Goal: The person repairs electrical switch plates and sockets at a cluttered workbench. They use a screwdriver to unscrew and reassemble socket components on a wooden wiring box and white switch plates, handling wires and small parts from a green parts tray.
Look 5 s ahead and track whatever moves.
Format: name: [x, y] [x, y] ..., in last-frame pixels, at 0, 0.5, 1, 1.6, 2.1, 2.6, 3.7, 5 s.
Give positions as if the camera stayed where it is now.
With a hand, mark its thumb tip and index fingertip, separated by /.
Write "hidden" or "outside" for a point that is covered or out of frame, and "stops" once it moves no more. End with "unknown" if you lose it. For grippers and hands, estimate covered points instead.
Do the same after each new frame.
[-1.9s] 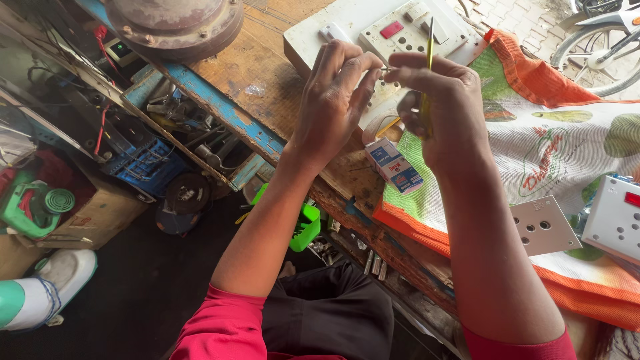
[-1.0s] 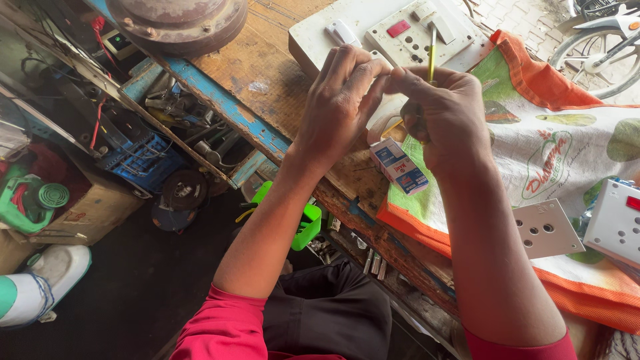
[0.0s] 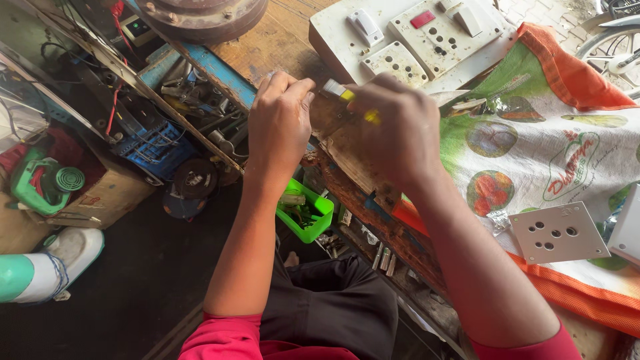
yellow screwdriver: [355, 101] [459, 54] [437, 57] [441, 57] [449, 56] [458, 57] [441, 59] [462, 53]
left hand: [313, 93]/[311, 81] [368, 46]/[369, 38] [395, 70]/[397, 55] [394, 74]/[395, 56] [394, 74]/[393, 61] [402, 79]/[400, 65] [388, 76]/[385, 77] [356, 17]/[310, 33]
right hand: [362, 104]/[347, 96] [423, 57]/[425, 47] [408, 57]/[402, 71] [404, 57]/[400, 63] [405, 64]/[406, 62] [415, 71]/[411, 63] [399, 76]/[398, 71] [418, 69]/[420, 58]

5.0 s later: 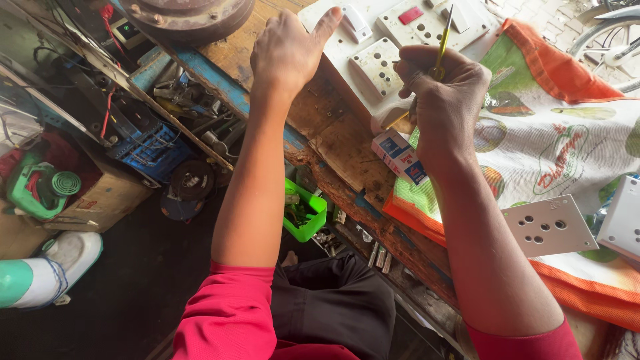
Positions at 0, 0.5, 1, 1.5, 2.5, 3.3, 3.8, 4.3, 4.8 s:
yellow screwdriver: [442, 48] [479, 51] [505, 35] [527, 45] [541, 82] [524, 51] [585, 71] outside outside
wooden switch box with white socket panel: [398, 42] [405, 45] [418, 53] [443, 64] [462, 68] [471, 56] [504, 54] [579, 46] [607, 44]
left hand: [339, 14]/[295, 32] [367, 5]/outside [424, 11]/outside [464, 24]/outside [484, 47]/outside [455, 99]/outside [336, 108]/[329, 107] [418, 44]/[415, 44] outside
right hand: [399, 65]/[401, 54] [441, 45]/[444, 31] [468, 18]/[470, 15] [499, 2]/[504, 3] [522, 32]/[537, 23] [468, 50]/[540, 10] [530, 28]/[583, 5] outside outside

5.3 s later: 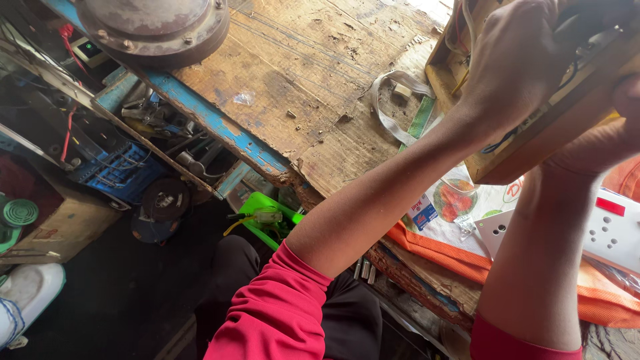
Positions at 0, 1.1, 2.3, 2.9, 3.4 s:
yellow screwdriver: [610, 118] [598, 119] [380, 106] [491, 108] [502, 102]
wooden switch box with white socket panel: [545, 85] [541, 87] [357, 73] [434, 82] [441, 74]
left hand: [575, 24]/[548, 42] [595, 61]/[590, 18] [349, 47]/[353, 51] [355, 91]/[355, 97] [332, 142]/[319, 147]
right hand: [599, 51]/[588, 42] [591, 61]/[579, 50] [345, 112]/[384, 32] [423, 109]/[477, 48] [434, 102]/[490, 39]

